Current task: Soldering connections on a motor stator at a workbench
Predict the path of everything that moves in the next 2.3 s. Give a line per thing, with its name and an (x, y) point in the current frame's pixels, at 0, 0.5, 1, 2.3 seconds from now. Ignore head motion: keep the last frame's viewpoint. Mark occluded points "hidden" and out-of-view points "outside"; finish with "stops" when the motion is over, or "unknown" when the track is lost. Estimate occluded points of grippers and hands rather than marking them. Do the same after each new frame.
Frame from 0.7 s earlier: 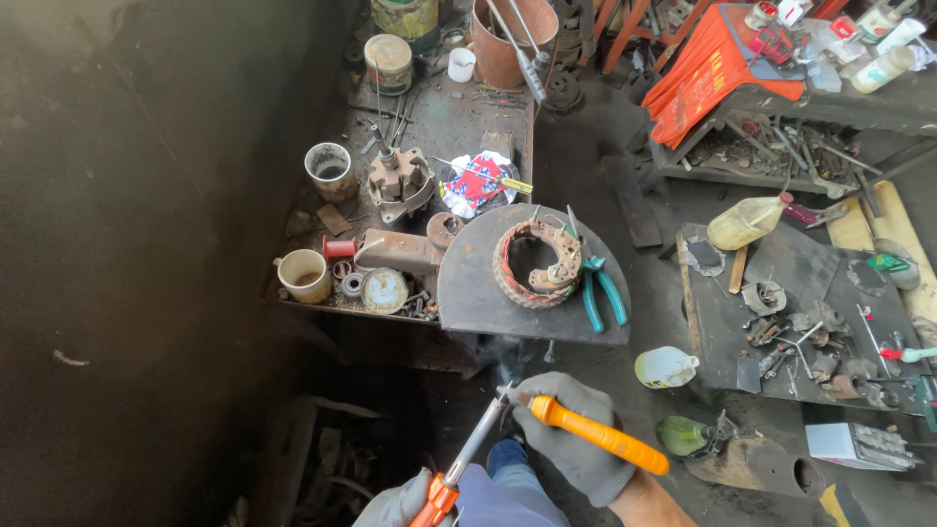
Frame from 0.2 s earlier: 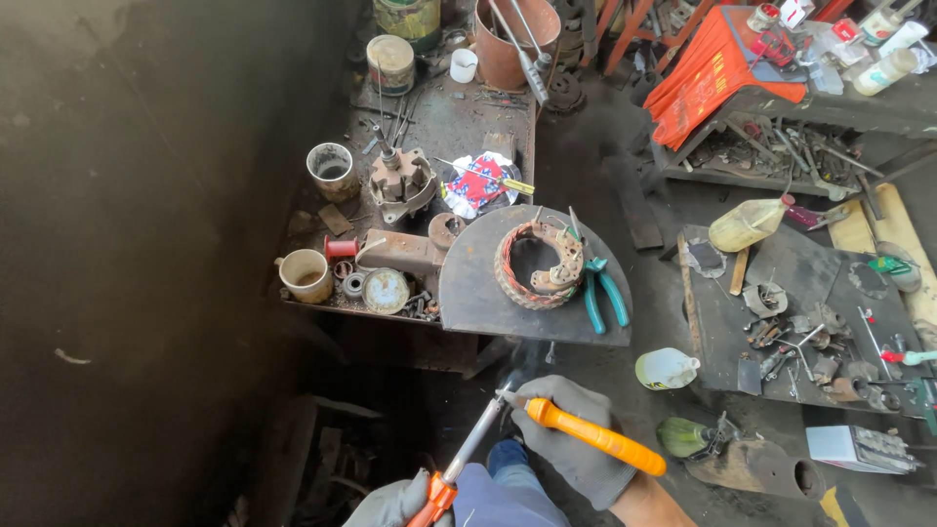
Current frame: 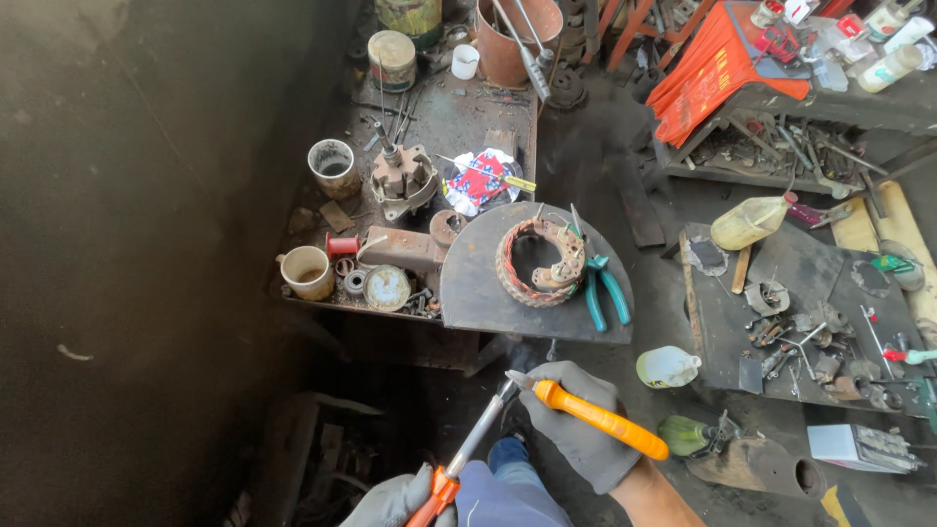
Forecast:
orange-handled soldering iron: (464, 454) (464, 453) (464, 451) (454, 426)

